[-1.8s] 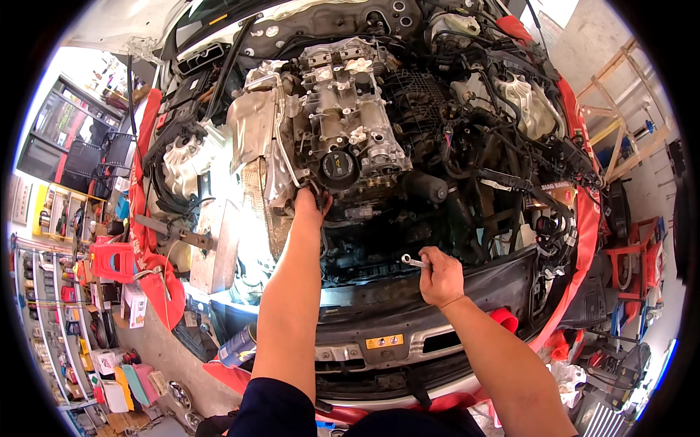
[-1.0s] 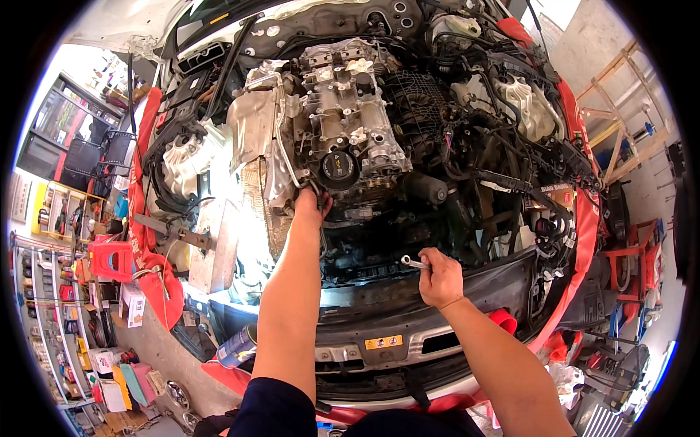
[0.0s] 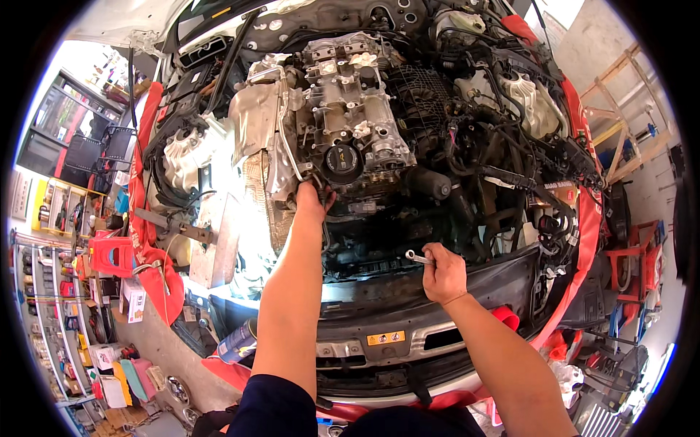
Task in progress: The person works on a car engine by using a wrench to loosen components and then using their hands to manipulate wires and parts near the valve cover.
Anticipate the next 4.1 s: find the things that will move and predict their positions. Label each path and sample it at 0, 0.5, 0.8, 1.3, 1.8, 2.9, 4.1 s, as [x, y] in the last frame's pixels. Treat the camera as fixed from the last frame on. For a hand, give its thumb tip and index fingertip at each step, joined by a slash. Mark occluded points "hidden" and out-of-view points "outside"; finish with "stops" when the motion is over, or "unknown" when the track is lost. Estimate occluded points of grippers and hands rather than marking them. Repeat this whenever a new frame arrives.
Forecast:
silver ring wrench: [422, 259] [420, 259] [420, 260] [421, 260] [421, 261] [418, 252] [509, 282]
left hand: [312, 177]/[319, 176] [310, 180]/[317, 176] [312, 178]/[318, 176] [312, 178]/[317, 175] [312, 178]/[316, 175] [405, 278]/[404, 277] [473, 336]/[468, 322]
right hand: [428, 256]/[427, 250] [427, 257]/[426, 251] [427, 257]/[426, 251] [427, 256]/[426, 251] [428, 256]/[426, 250] [424, 254]/[424, 249] [506, 288]/[509, 283]

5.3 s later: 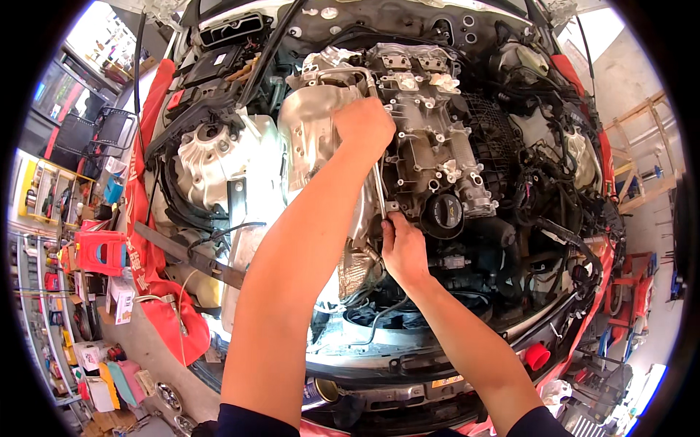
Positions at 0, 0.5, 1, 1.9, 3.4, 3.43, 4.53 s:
bent metal pipe with braided section: [375, 129] [375, 132] [371, 135] [370, 136] [338, 127] [339, 127] hidden
left hand: [387, 115]/[369, 120] [390, 113]/[367, 116] [385, 117]/[365, 106] [380, 115]/[367, 92] [354, 126]/[353, 95] [353, 127]/[351, 94] outside
right hand: [388, 224]/[389, 220] [383, 235]/[389, 220] [373, 241]/[390, 220] [372, 240]/[387, 220] [430, 414]/[431, 399] [433, 412]/[434, 397] [346, 380]/[344, 374]

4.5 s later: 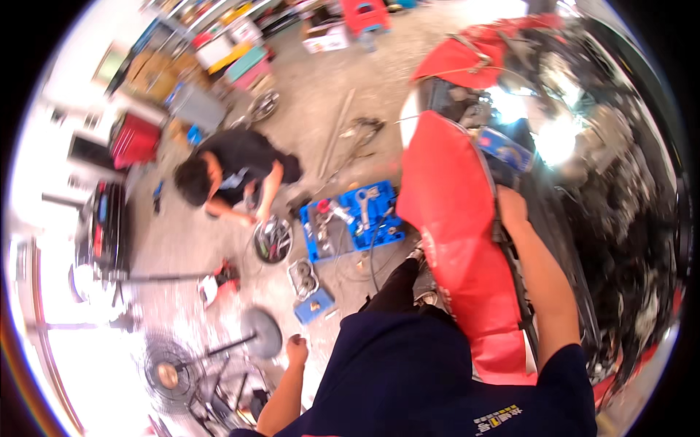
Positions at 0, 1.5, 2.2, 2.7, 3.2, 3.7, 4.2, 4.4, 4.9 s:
left hand: [302, 339]/[298, 335] [605, 161]/[610, 148] [606, 156]/[610, 147] [607, 157]/[610, 148] [604, 159]/[612, 149] stops
right hand: [500, 194]/[498, 193] [593, 198]/[596, 196] [587, 197]/[592, 193] [585, 194]/[590, 197] [580, 187]/[586, 192] [588, 188]/[587, 192] [590, 190]/[588, 192] [594, 195]/[592, 195] [586, 189]/[587, 191]

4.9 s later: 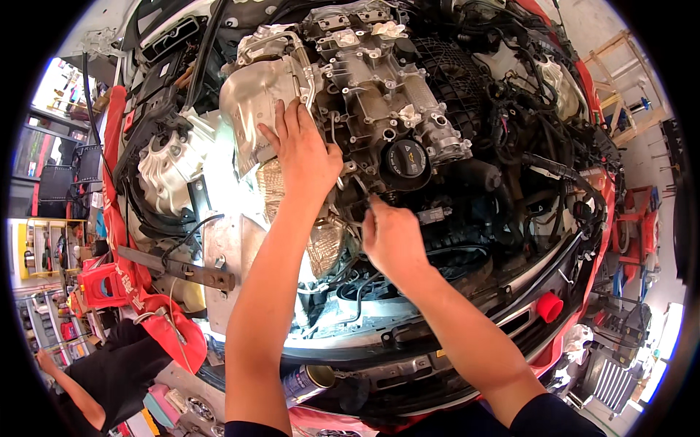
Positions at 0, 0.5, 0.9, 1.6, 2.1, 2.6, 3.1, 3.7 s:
bent metal pipe with braided section: [311, 101] [306, 110] [311, 112] [315, 118] [315, 102] [312, 111] [311, 114] [299, 110]
small blue-handled screwdriver: [369, 198] [390, 197] [389, 198] [350, 201] [343, 193] stops
left hand: [320, 144]/[300, 104] [322, 154]/[296, 115] [325, 153]/[302, 116] [330, 128]/[328, 146] [322, 113]/[330, 129] [319, 126]/[330, 136] [316, 127]/[326, 146] [310, 118]/[319, 136]
right hand: [370, 215]/[373, 205] [399, 208]/[394, 198] [399, 211]/[395, 199] [347, 204]/[354, 192] [340, 196]/[349, 197] stops

